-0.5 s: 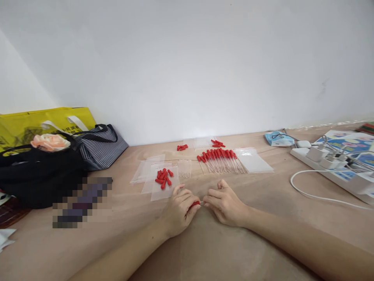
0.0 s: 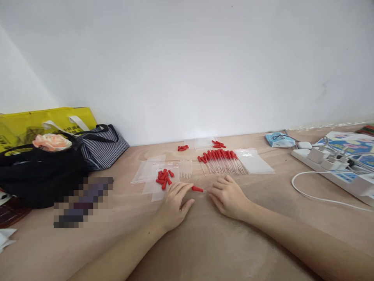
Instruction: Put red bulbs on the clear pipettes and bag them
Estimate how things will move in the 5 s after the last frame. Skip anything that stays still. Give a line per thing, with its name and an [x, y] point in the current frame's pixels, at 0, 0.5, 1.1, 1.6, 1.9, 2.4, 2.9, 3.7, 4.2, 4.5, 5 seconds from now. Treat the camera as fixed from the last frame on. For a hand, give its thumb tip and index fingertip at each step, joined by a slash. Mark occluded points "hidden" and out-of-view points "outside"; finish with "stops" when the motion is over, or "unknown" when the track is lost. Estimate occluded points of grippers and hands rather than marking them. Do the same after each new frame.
red rubber bulb: [197, 189] [200, 159] hidden hidden hidden hidden hidden hidden hidden hidden hidden
red rubber bulb: hidden hidden hidden hidden hidden hidden [196, 195] [198, 196] [198, 195] [198, 201] [197, 205]
clear pipette: hidden hidden hidden hidden hidden [215, 184] [216, 187] [213, 196] [210, 196] [211, 202] [209, 205]
left hand: [192, 199]/[195, 187] [196, 211]/[201, 193] [196, 211]/[201, 193] [196, 211]/[200, 194] [190, 198]/[192, 195] [174, 173]/[173, 174] [191, 196]/[194, 193] [198, 198]/[203, 195] [200, 197]/[203, 198] [201, 202]/[203, 206] [203, 205]/[205, 208]
right hand: [212, 195]/[209, 195] [204, 162]/[204, 160] [196, 164]/[198, 166] [191, 166]/[192, 167] [192, 165]/[193, 166] [220, 188]/[220, 191] [222, 191]/[214, 188] [218, 198]/[211, 196] [216, 200]/[208, 198] [215, 202]/[208, 204] [210, 204]/[205, 206]

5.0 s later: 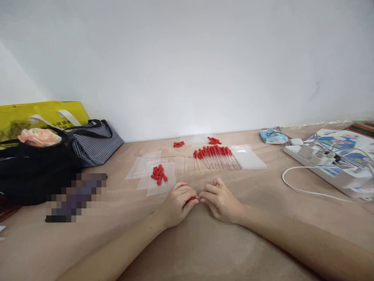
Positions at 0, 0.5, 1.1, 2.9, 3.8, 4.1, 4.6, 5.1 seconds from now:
red rubber bulb: [191, 200] [193, 196] [190, 193] [195, 154] hidden hidden hidden hidden
clear pipette: hidden hidden hidden hidden [207, 183] [206, 185] [205, 185] [202, 191]
left hand: [197, 200]/[199, 203] [195, 196]/[197, 198] [191, 195]/[192, 192] [174, 183]/[175, 183] [183, 192]/[184, 193] [189, 191]/[187, 191] [190, 189]/[193, 189] [192, 190]/[194, 193]
right hand: [203, 198]/[199, 201] [205, 195]/[202, 196] [206, 194]/[201, 195] [197, 164]/[196, 160] [212, 186]/[210, 187] [212, 188]/[208, 188] [211, 188]/[206, 188] [208, 193]/[203, 194]

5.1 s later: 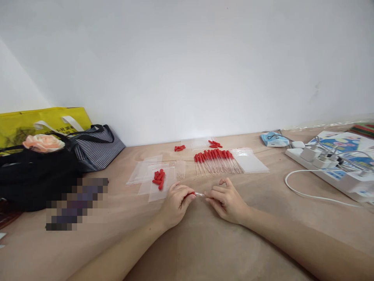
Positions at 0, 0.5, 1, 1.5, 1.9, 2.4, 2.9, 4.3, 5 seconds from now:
red rubber bulb: [191, 194] [192, 201] [193, 202] [193, 197] [207, 161] [203, 157] hidden hidden hidden
clear pipette: [204, 196] [204, 199] [203, 202] [202, 198] [213, 169] hidden hidden hidden hidden
left hand: [194, 195]/[195, 198] [196, 201]/[196, 205] [197, 202]/[197, 206] [195, 198]/[197, 200] [187, 197]/[189, 186] [189, 201]/[194, 193] [184, 196]/[186, 197] [190, 197]/[189, 192] [192, 196]/[196, 198]
right hand: [210, 198]/[205, 199] [209, 199]/[206, 202] [205, 201]/[204, 205] [203, 200]/[201, 201] [212, 168]/[209, 166] [204, 161]/[206, 162] [187, 167]/[191, 170] [215, 193]/[213, 194] [213, 198]/[206, 196]

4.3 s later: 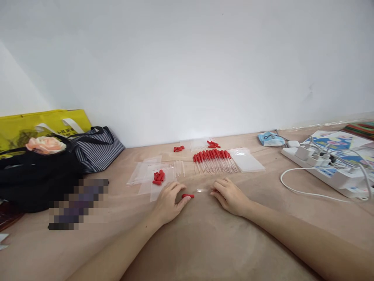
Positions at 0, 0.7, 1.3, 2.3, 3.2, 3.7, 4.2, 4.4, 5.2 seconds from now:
red rubber bulb: [188, 196] [191, 193] [190, 194] [190, 203] [192, 159] hidden hidden hidden hidden
clear pipette: [206, 190] [204, 193] [202, 196] [202, 202] hidden hidden hidden hidden hidden
clear pipette: hidden hidden hidden hidden hidden hidden hidden [191, 170] [206, 192]
left hand: [189, 196]/[188, 191] [191, 194]/[195, 196] [192, 195]/[193, 200] [195, 202]/[195, 207] [181, 196]/[180, 199] [182, 196]/[180, 199] [164, 181]/[158, 182] [164, 181]/[158, 181] [190, 197]/[194, 189]
right hand: [213, 192]/[211, 193] [211, 196]/[205, 194] [208, 200]/[202, 200] [203, 202]/[202, 204] [190, 166]/[191, 166] [186, 166]/[190, 168] [186, 170]/[186, 171] [194, 173]/[196, 172] [213, 192]/[208, 192]

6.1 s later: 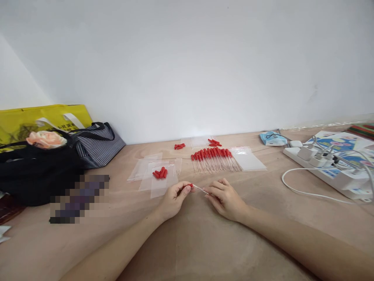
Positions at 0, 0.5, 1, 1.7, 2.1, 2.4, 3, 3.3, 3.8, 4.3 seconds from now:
red rubber bulb: [190, 186] [190, 196] [190, 195] [189, 193] [194, 157] [192, 157] [192, 158] hidden hidden hidden
clear plastic bag: [164, 180] [164, 180] [164, 180] [164, 180] [164, 180] [164, 180] [166, 178] [172, 181] [181, 187] [178, 186]
pile of red bulbs: [160, 173] [160, 173] [160, 173] [160, 173] [160, 173] [160, 173] [162, 171] [168, 173] [175, 176] [175, 175]
bunch of clear pipettes: [178, 167] [178, 167] [178, 167] [178, 167] [178, 167] [178, 167] [175, 166] [180, 167] [188, 168] [190, 170]
left hand: [191, 187]/[195, 190] [195, 197]/[196, 201] [196, 197]/[197, 198] [190, 194]/[190, 185] [180, 189]/[179, 188] [183, 191]/[182, 193] [166, 172]/[164, 167] [173, 173]/[172, 170] [179, 181]/[178, 172] [177, 179]/[177, 170]
right hand: [209, 196]/[203, 194] [212, 196]/[205, 198] [208, 196]/[204, 198] [207, 193]/[205, 194] [196, 162]/[195, 160] [194, 163]/[195, 163] [174, 164]/[176, 162] [180, 168]/[181, 168] [189, 172]/[190, 170] [191, 170]/[194, 172]

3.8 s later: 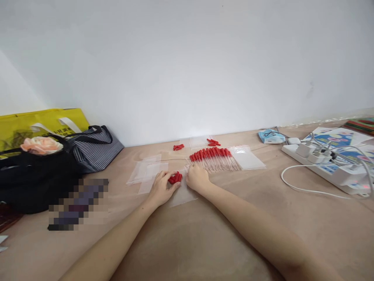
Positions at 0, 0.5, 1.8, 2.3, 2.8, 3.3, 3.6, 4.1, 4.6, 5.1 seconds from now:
red rubber bulb: hidden hidden [197, 200] [190, 188] [189, 193] [191, 192] [190, 198] [192, 203] [190, 200] [199, 171]
clear pipette: hidden hidden [214, 182] [215, 184] [208, 189] [204, 193] [203, 198] [204, 201] [203, 199] [209, 180]
bunch of clear pipettes: [188, 169] [189, 171] [195, 175] stops
left hand: [179, 182]/[178, 173] [177, 181]/[177, 172] [197, 199]/[196, 189] [192, 191]/[191, 190] [191, 193]/[193, 194] [195, 194]/[196, 197] [196, 199]/[196, 203] [198, 204]/[198, 207] [195, 202]/[195, 204] [188, 193]/[188, 179]
right hand: [189, 173]/[190, 171] [191, 171]/[194, 173] [220, 185]/[220, 187] [220, 188]/[217, 188] [213, 192]/[211, 192] [209, 197]/[204, 196] [208, 199]/[204, 200] [206, 201]/[204, 205] [205, 200]/[202, 201] [211, 182]/[209, 182]

